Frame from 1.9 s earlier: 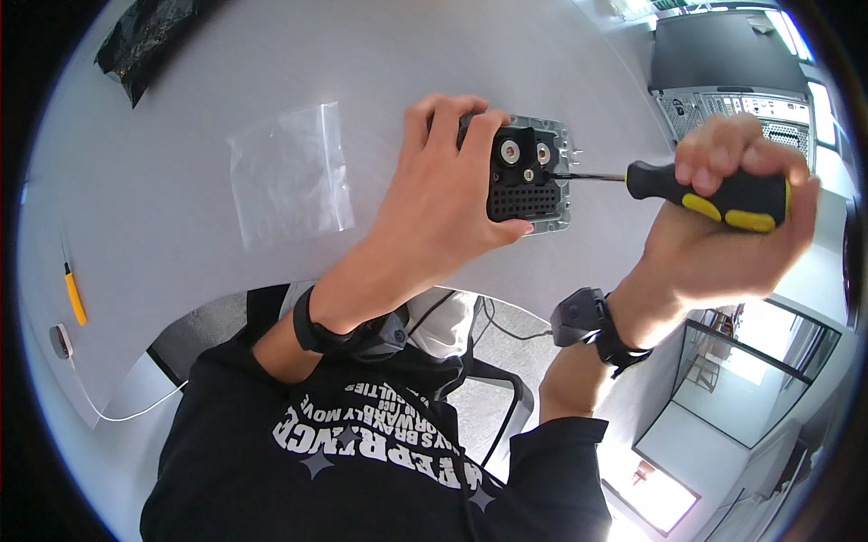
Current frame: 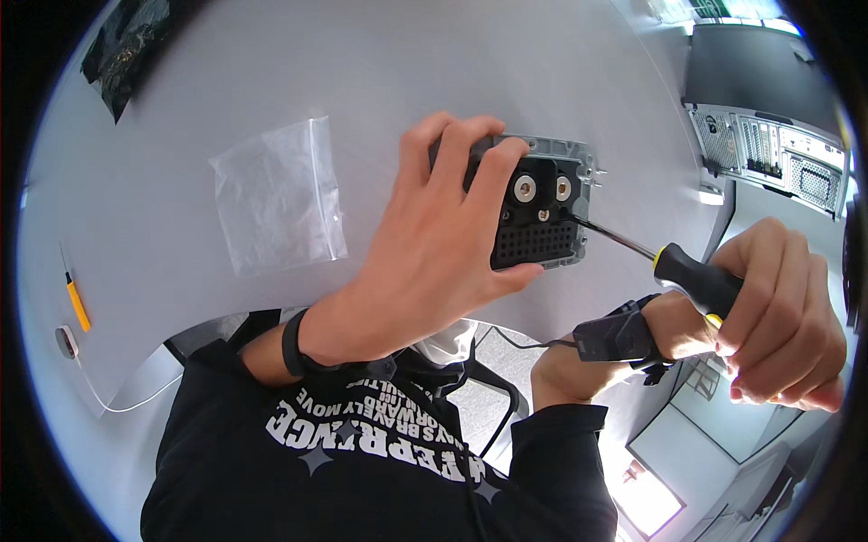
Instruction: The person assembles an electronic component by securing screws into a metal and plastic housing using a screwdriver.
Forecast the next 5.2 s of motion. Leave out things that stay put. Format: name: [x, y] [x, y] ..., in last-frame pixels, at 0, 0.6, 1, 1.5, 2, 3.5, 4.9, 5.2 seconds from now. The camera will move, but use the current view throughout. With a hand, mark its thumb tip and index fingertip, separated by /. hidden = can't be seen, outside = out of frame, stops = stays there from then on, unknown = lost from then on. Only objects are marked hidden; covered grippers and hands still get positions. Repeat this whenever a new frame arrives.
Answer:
black and yellow screwdriver: [692, 276] [694, 288] [694, 294] [697, 301] [696, 303] [677, 399] [682, 359] [674, 351]
left hand: [510, 253]/[525, 149] [506, 270]/[525, 150] stops
right hand: [798, 432]/[757, 399] [789, 453]/[754, 422] unknown

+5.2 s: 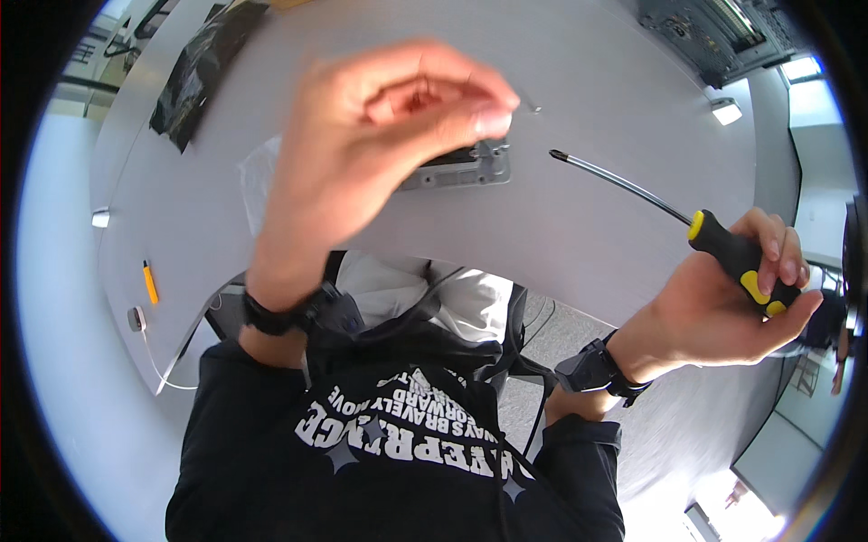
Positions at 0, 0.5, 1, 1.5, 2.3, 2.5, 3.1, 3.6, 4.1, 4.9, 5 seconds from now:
black and yellow screwdriver: [713, 237] [679, 250] [670, 246] [667, 250] [679, 243] [677, 236] [724, 128] [651, 68] [640, 68] [638, 68] [622, 54]
small silver screw: hidden [443, 192] [439, 225] [439, 224] [458, 210] [494, 204] [546, 92] [510, 93] [503, 97] [506, 100] [497, 95]
left hand: [485, 112]/[504, 98] [430, 206]/[416, 177] [422, 244]/[410, 220] [424, 241]/[416, 214] [427, 230]/[423, 198] [427, 224]/[423, 190] [379, 163]/[341, 115] [397, 181]/[369, 128] [396, 179]/[374, 133] stops
right hand: [813, 304]/[796, 290] [803, 316]/[758, 321] [800, 284]/[756, 305] [797, 313]/[761, 301] [795, 292]/[761, 293] [795, 282]/[761, 285] unknown

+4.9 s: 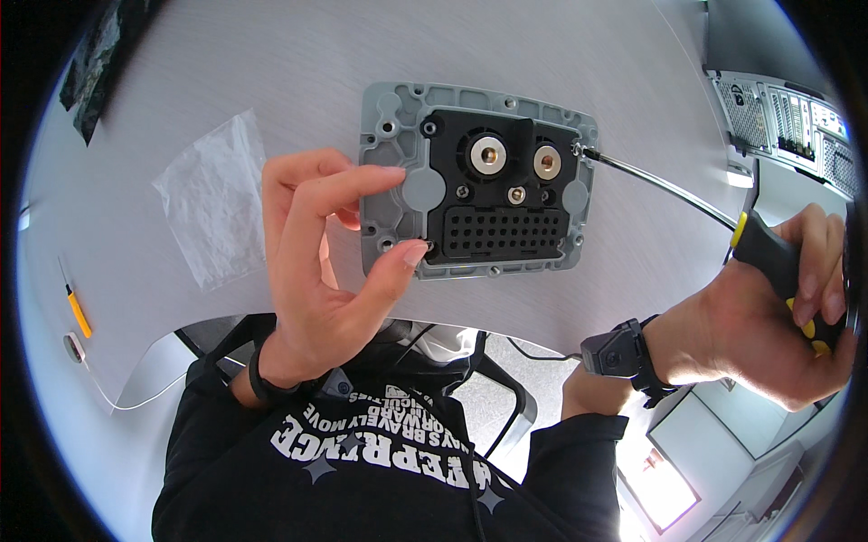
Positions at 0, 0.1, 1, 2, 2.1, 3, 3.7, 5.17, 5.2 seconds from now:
black and yellow screwdriver: [757, 241] [761, 237] [773, 182] hidden [846, 312] [848, 271] [834, 223] [839, 254] [839, 254]
small silver screw: [578, 149] [579, 149] [576, 156] hidden hidden [632, 221] [611, 186] [602, 198] [600, 202]
left hand: [408, 241]/[390, 176] [408, 241]/[390, 176] [428, 235]/[413, 179] unknown

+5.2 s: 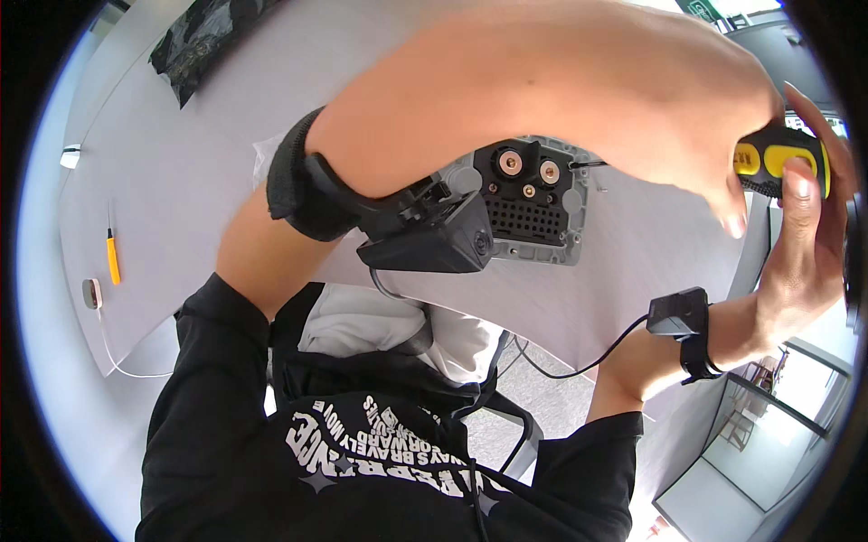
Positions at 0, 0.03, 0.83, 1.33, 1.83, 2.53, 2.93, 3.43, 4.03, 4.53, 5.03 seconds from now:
black and yellow screwdriver: [749, 160] [748, 160] [739, 165] [733, 159] [734, 165] [721, 155] [730, 161] [738, 168] [732, 168] [728, 163] [729, 179]
left hand: [733, 185]/[700, 126] [730, 181]/[698, 124] [716, 182]/[673, 126] [737, 185]/[707, 126] [734, 193]/[692, 141] [707, 195]/[669, 141] [719, 181]/[675, 125] [735, 188]/[694, 130] [717, 186]/[671, 122] [733, 194]/[689, 129] [730, 202]/[703, 136]
right hand: [795, 173]/[797, 98] [795, 174]/[797, 99] [792, 174]/[791, 105] [805, 207]/[804, 127] [809, 221]/[802, 132] [805, 215]/[795, 131] [781, 118]/[774, 86] [817, 199]/[810, 91] [795, 165]/[807, 86] [801, 209]/[810, 158] [793, 181]/[775, 103]

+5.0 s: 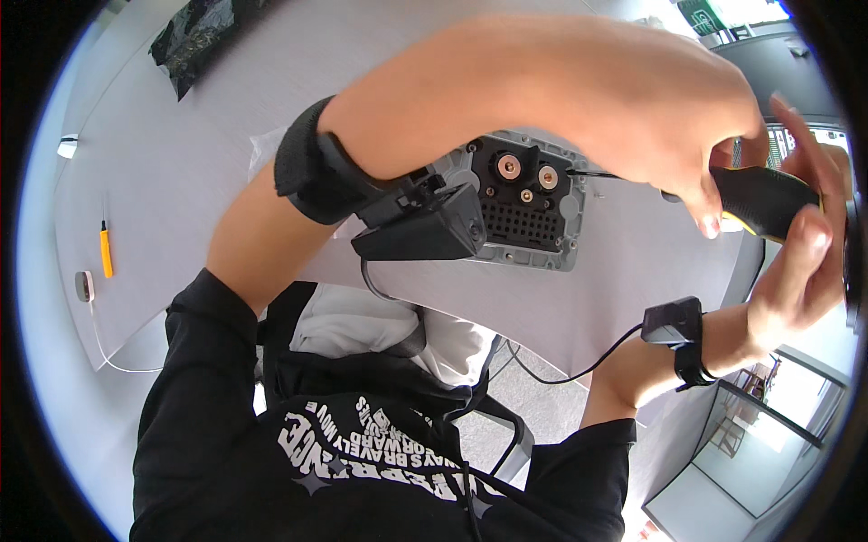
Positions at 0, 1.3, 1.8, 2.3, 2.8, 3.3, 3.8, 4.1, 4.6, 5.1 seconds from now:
black and yellow screwdriver: [732, 194] [743, 170] [739, 172] [727, 179] [718, 203] [697, 178] [704, 174] [703, 176] [682, 139] [691, 172]
left hand: [733, 215]/[711, 150] [738, 156]/[711, 116] [729, 165]/[705, 119] [699, 219]/[673, 159] [563, 199]/[615, 109] [477, 232]/[503, 122] [488, 236]/[506, 133] [489, 245]/[509, 138] [486, 247]/[507, 140] [494, 252]/[512, 140]
right hand: [795, 198]/[780, 121] [809, 227]/[823, 138] [802, 230]/[811, 138] [793, 223]/[797, 108] unknown

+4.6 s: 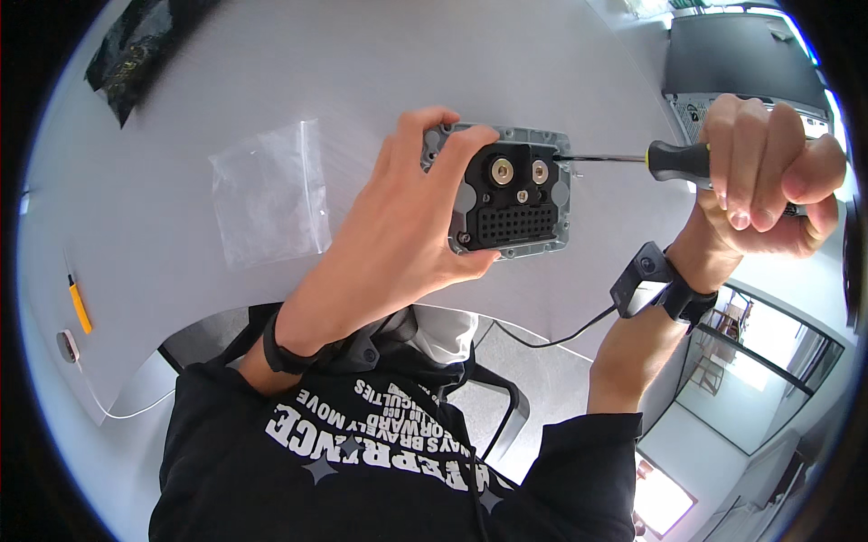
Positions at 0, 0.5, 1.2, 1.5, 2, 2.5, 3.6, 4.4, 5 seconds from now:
black and yellow screwdriver: [682, 161] [683, 184] [672, 170] [673, 174] [664, 179] [721, 299] [622, 268] [576, 277] [598, 304]
small silver screw: [555, 159] [558, 163] [553, 156] [553, 158] [554, 159] [560, 181] [560, 181] hidden hidden
small silver screw: [578, 173] [578, 173] [578, 173] [578, 173] [578, 173] [578, 173] [578, 173] [555, 253] [578, 273]
left hand: [473, 241]/[490, 136] [481, 246]/[497, 137] [478, 235]/[496, 133] [476, 234]/[491, 131] [479, 234]/[494, 133] [493, 242]/[488, 121] [440, 245]/[462, 176] [480, 301]/[519, 289] [503, 324]/[531, 318]
right hand: [821, 192]/[790, 208] [817, 250]/[781, 246] [818, 231]/[793, 192] [813, 227]/[790, 198] [817, 237]/[789, 191] [811, 310]/[796, 270] [613, 247]/[614, 240] [564, 257]/[570, 256] [579, 278]/[587, 279]

